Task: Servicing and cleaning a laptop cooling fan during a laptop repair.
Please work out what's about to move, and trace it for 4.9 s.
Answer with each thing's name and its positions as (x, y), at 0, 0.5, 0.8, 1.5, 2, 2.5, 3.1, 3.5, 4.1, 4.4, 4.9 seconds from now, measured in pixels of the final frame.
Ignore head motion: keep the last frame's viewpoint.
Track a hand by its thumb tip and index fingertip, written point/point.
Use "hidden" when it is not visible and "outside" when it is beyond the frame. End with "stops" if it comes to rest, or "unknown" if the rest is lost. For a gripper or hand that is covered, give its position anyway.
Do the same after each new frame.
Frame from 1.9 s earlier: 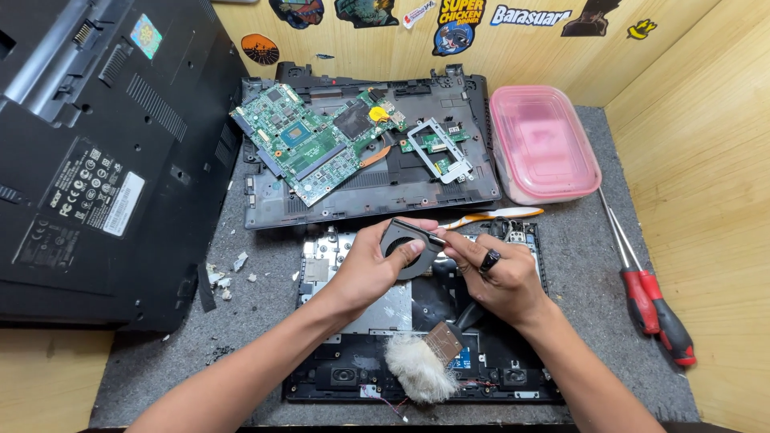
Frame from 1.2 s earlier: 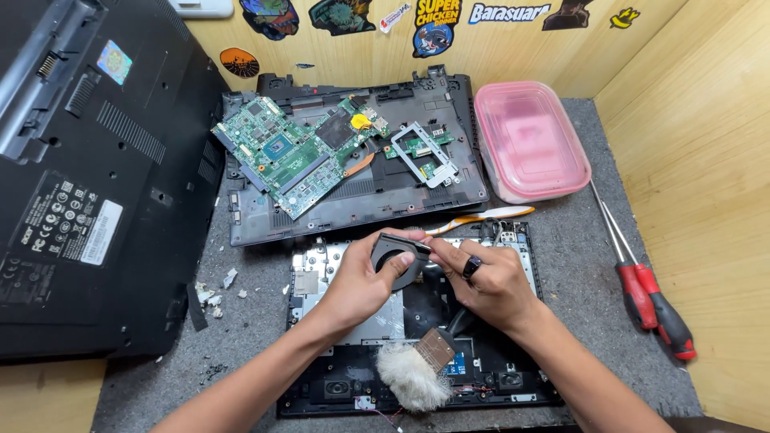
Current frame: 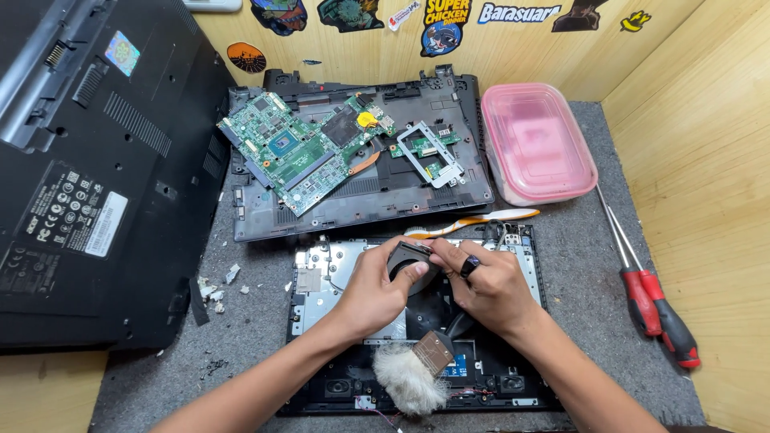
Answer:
grey laptop cooling fan: (410, 266) (406, 262) (406, 263) (391, 259) (391, 264) (391, 264) (387, 281) (389, 286) (390, 286) (394, 279) (389, 288)
small red precision screwdriver: (436, 255) (433, 248) (434, 249) (518, 205) (572, 198) (436, 262) (428, 269) (421, 274) (415, 271) (418, 267) (466, 265)
left hand: (424, 258)/(435, 241) (419, 250)/(428, 233) (419, 252)/(428, 233) (403, 253)/(415, 226) (402, 257)/(415, 231) (403, 256)/(415, 231) (374, 238)/(406, 251) (381, 247)/(402, 258) (373, 244)/(398, 262) (379, 237)/(401, 257) (391, 244)/(386, 253)
right hand: (438, 253)/(429, 243) (440, 252)/(432, 246) (442, 254)/(433, 246) (521, 209)/(514, 198) (569, 200)/(566, 178) (441, 273)/(433, 254) (436, 281)/(427, 261) (432, 286)/(423, 267) (426, 281)/(414, 262) (428, 276)/(415, 257) (450, 267)/(440, 245)

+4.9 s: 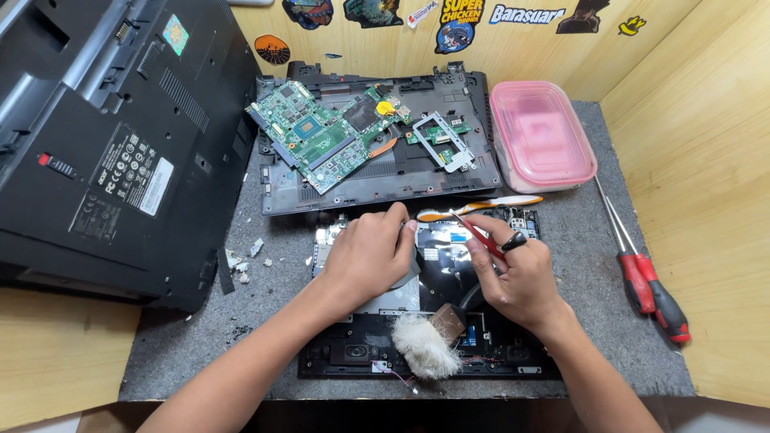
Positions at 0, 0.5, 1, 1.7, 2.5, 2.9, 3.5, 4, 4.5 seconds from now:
grey laptop cooling fan: (407, 262) (395, 291) (372, 291) (363, 294) (370, 301) (373, 297) (368, 290) (366, 290) (372, 292)
small red precision screwdriver: (481, 237) (449, 284) (410, 296) (401, 298) (406, 298) (407, 296) (400, 286) (403, 290) (405, 292)
fluffy white brush with black handle: (446, 324) (446, 324) (446, 324) (446, 324) (446, 324) (446, 324) (430, 319) (418, 328) (418, 328)
left hand: (410, 221)/(403, 231) (413, 314)/(387, 245) (390, 325)/(386, 296) (382, 327)/(382, 303) (389, 336)/(391, 310) (388, 336)/(393, 311) stops
right hand: (466, 239)/(457, 219) (452, 290)/(444, 267) (422, 309)/(416, 287) (436, 309)/(405, 291) (439, 312)/(411, 291) (430, 308)/(411, 290) (413, 298)/(400, 281) (423, 303)/(406, 283) (418, 303)/(410, 285)

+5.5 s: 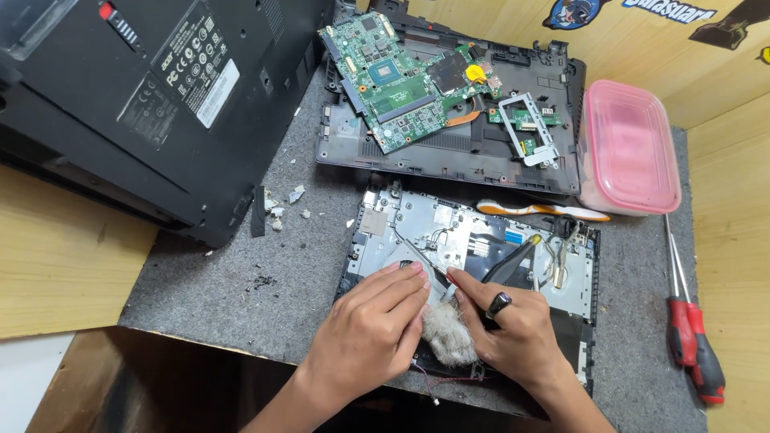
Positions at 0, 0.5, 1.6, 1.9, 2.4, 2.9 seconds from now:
small red precision screwdriver: (448, 279) (439, 272) (438, 275) (434, 270) stops
right hand: (461, 293)/(454, 271) (450, 289)/(445, 264) (452, 287)/(446, 266) (450, 284)/(439, 263) (449, 281)/(438, 258) (447, 280)/(442, 257)

